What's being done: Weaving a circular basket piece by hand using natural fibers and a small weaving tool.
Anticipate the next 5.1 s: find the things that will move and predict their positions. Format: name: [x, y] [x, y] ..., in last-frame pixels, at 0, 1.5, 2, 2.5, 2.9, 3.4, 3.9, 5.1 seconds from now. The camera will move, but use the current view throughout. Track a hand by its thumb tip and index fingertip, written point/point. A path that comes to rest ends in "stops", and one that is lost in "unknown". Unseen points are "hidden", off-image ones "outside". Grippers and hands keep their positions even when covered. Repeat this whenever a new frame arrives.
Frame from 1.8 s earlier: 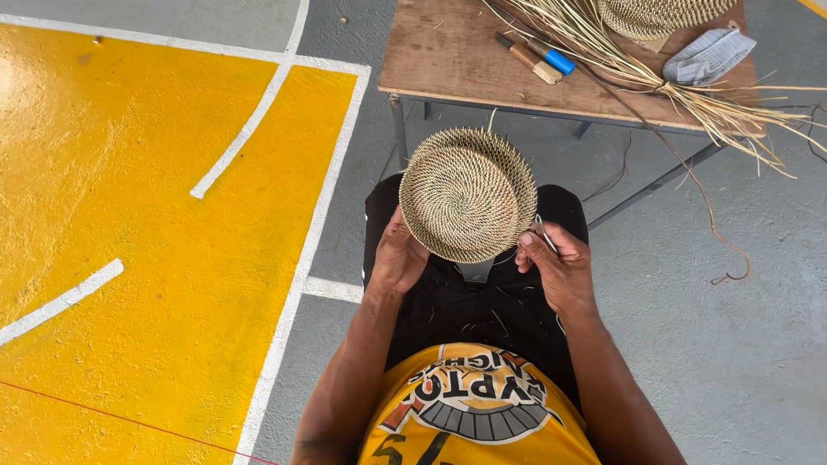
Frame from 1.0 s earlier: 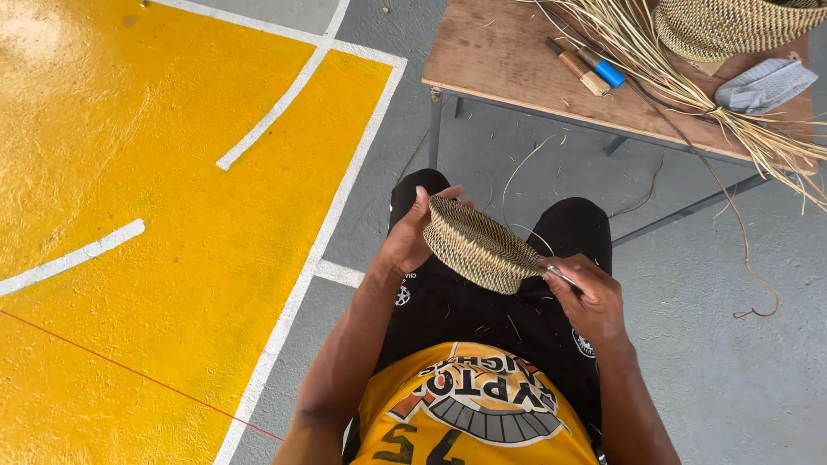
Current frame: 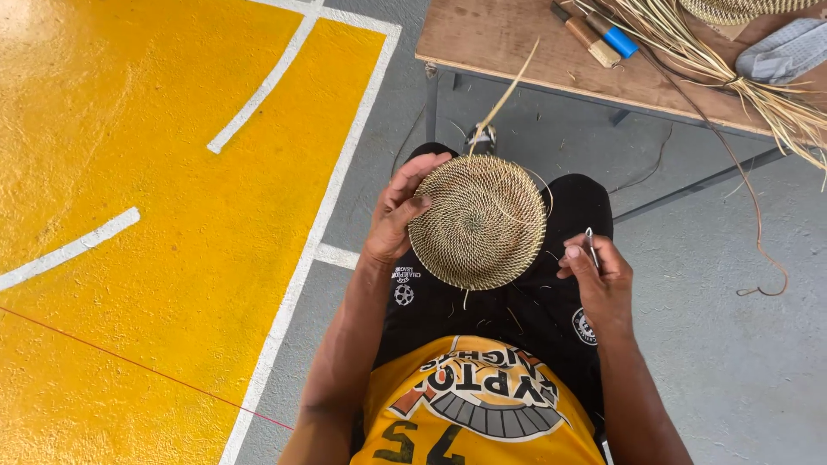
small round woven basket piece: [476, 221] [490, 211] [481, 205] [488, 254] [496, 260] [504, 259] [496, 282] [512, 267]
small silver metal tool: [591, 247] [538, 273] [539, 288] [622, 15] [624, 20] [627, 27] [632, 35] [632, 35]
left hand: [430, 204]/[434, 159] [442, 196]/[444, 170] [435, 194]/[440, 168] [456, 220]/[472, 197] [461, 227]/[478, 203] [458, 241]/[467, 213] [490, 227]/[492, 218] [506, 245]/[497, 235]
right hand: [572, 249]/[569, 246] [513, 282]/[514, 280] [524, 295]/[525, 292] [615, 30]/[629, 16] unknown

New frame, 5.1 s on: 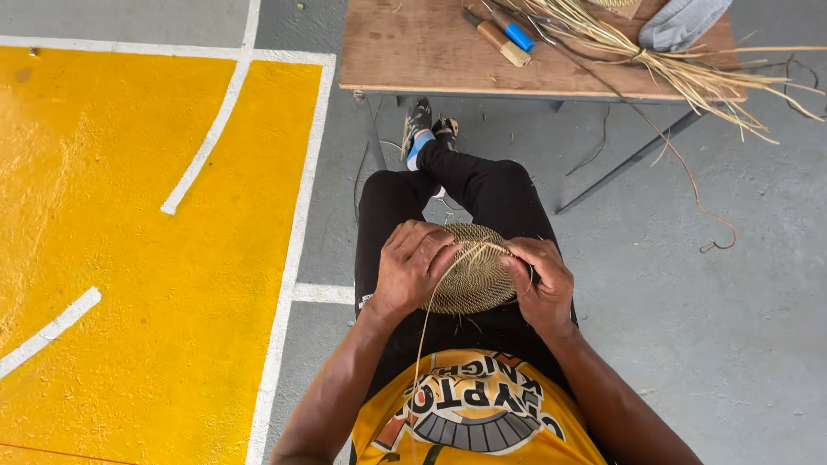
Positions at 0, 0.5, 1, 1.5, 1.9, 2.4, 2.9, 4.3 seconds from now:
small round woven basket piece: [470, 269] [469, 273] [468, 273] [469, 276] [464, 273] [462, 289] [459, 292] [475, 284]
long brown fiber strand: [643, 116] [643, 116] [643, 116] [643, 116] [643, 116] [643, 116] [643, 116] [613, 117]
left hand: [461, 247]/[449, 239] [466, 266]/[472, 247] [464, 256]/[459, 249] [461, 257]/[460, 247] [464, 228]/[455, 225] [446, 239]/[438, 239] [434, 225]/[432, 230] [570, 107]/[570, 57]
right hand: [503, 259]/[509, 246] [506, 270]/[510, 255] [506, 270]/[509, 255] [507, 267]/[510, 254] [504, 248]/[503, 237] [638, 183]/[629, 177] [786, 79]/[774, 51] [636, 175]/[662, 149]

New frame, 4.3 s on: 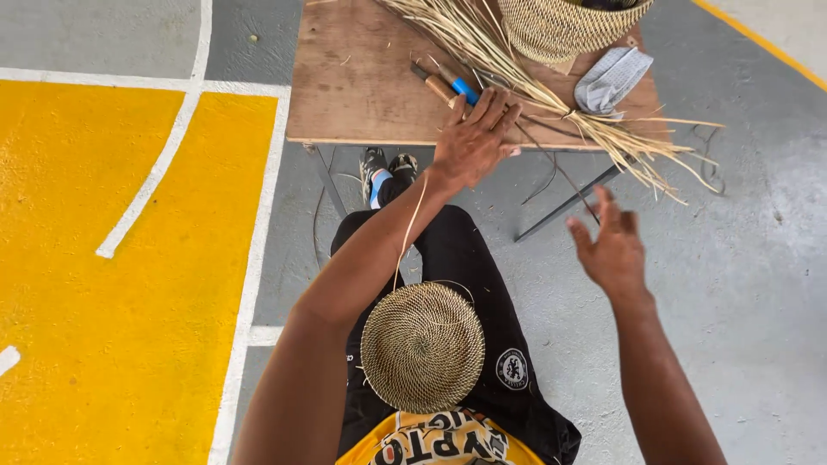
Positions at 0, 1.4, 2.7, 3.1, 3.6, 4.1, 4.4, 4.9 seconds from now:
long brown fiber strand: [556, 164] hidden [390, 189] [408, 310] [438, 304] [446, 306] [439, 311] [431, 308]
left hand: [516, 151]/[515, 105] [535, 163]/[545, 94] [72, 293]/[98, 304] [382, 292]/[376, 282] [432, 298]/[433, 279] [433, 311]/[437, 291] [421, 323]/[428, 302] [408, 322]/[415, 305]

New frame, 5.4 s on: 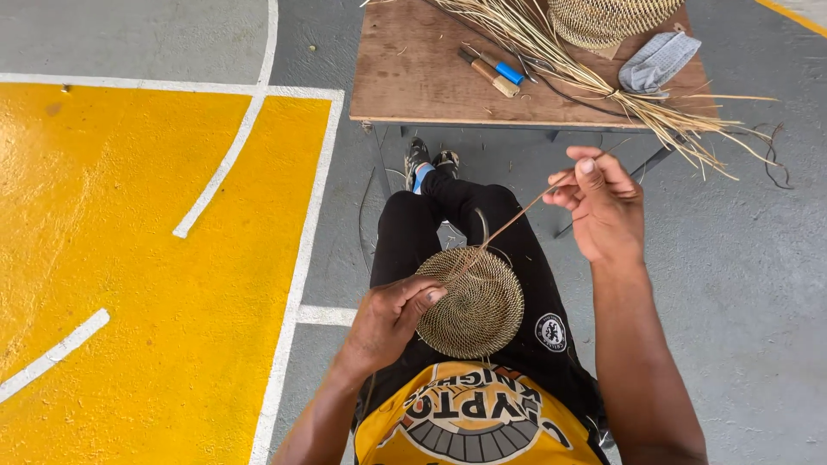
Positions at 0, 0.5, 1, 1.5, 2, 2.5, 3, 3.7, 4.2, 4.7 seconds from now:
long brown fiber strand: [476, 253] [467, 264] [440, 251] [431, 234] [419, 227] [432, 234] [438, 232] [439, 251] [436, 259] [437, 263]
left hand: [437, 295]/[442, 286] [451, 293]/[451, 280] [432, 265]/[422, 255] [429, 244]/[406, 232] [424, 234]/[394, 237] [411, 271]/[427, 274] [433, 254]/[442, 247] [438, 265]/[446, 259] [430, 278]/[442, 281] [425, 281]/[440, 295]
right hand: [580, 167]/[565, 161] [509, 217]/[486, 232] [492, 212]/[474, 230] [490, 216]/[465, 225] [473, 221]/[439, 226] [524, 151]/[490, 153] [473, 224]/[471, 191] [447, 228]/[440, 194] [443, 230]/[433, 208] [452, 221]/[441, 197]

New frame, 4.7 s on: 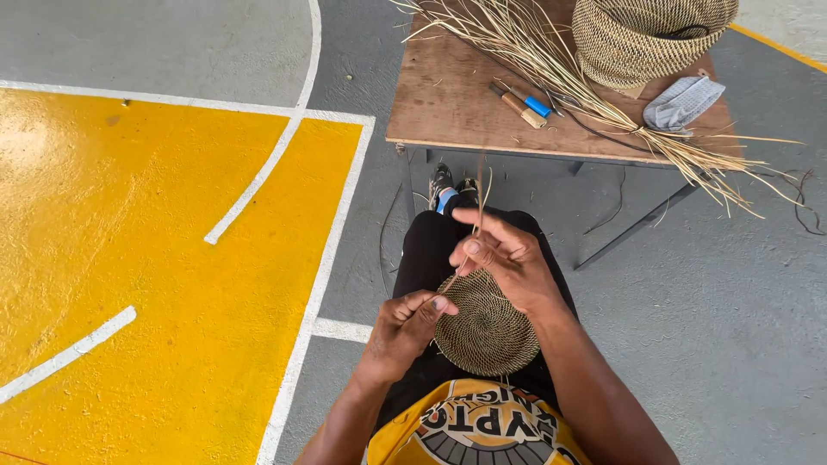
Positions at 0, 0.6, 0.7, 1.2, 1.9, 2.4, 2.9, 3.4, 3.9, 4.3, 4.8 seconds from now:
long brown fiber strand: [452, 283] [459, 275] [462, 270] [456, 276] [451, 270] [448, 274] [460, 260] [503, 289] [509, 293] [518, 295] [530, 265]
left hand: [440, 300]/[454, 315] [434, 300]/[449, 317] [431, 302]/[443, 315] [451, 281]/[447, 275] [447, 277]/[437, 274] [449, 279]/[441, 282] [432, 306]/[436, 304] [480, 312]/[470, 328] [470, 316]/[471, 316] [466, 315]/[465, 315] [500, 291]/[501, 293]
right hand: [469, 244]/[458, 220] [489, 232]/[472, 218] [493, 227]/[479, 219] [472, 260]/[465, 256] [485, 267]/[476, 264] [493, 265]/[476, 266] [594, 153]/[571, 155] [550, 234]/[528, 229] [556, 254]/[536, 236] [570, 252]/[550, 235] [538, 260]/[533, 231]

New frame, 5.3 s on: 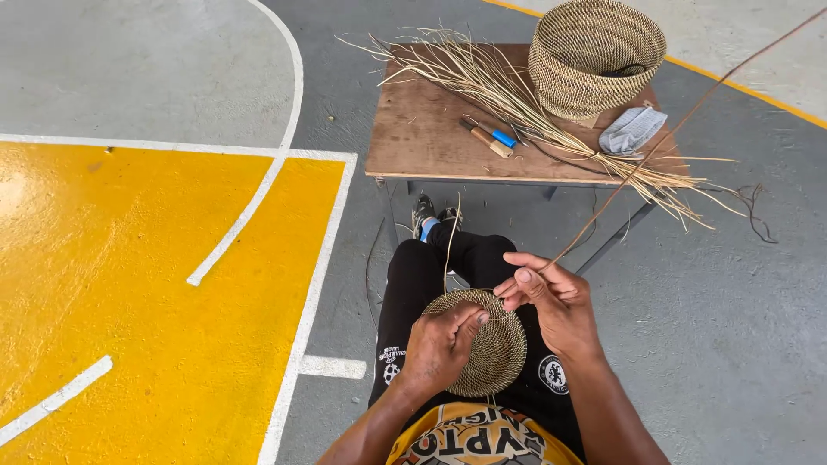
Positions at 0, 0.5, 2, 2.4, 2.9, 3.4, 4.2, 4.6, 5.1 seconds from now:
long brown fiber strand: [517, 297] [512, 299] [506, 281] [513, 282] [516, 286] [533, 279] [534, 292] [554, 262] [348, 211]
left hand: [484, 315]/[482, 315] [473, 328]/[470, 333] [445, 316]/[445, 316] [462, 316]/[462, 310] [463, 319]/[463, 316] [438, 315]/[438, 309] [472, 321]/[468, 315] [389, 302]/[391, 301] [350, 230]/[369, 231]
right hand: [526, 273]/[512, 257] [527, 285]/[515, 266] [619, 237]/[599, 224] [580, 249]/[558, 241] [570, 254]/[553, 236] [662, 231]/[645, 217] [615, 246]/[598, 233] [744, 226]/[719, 225] [449, 320]/[434, 301]

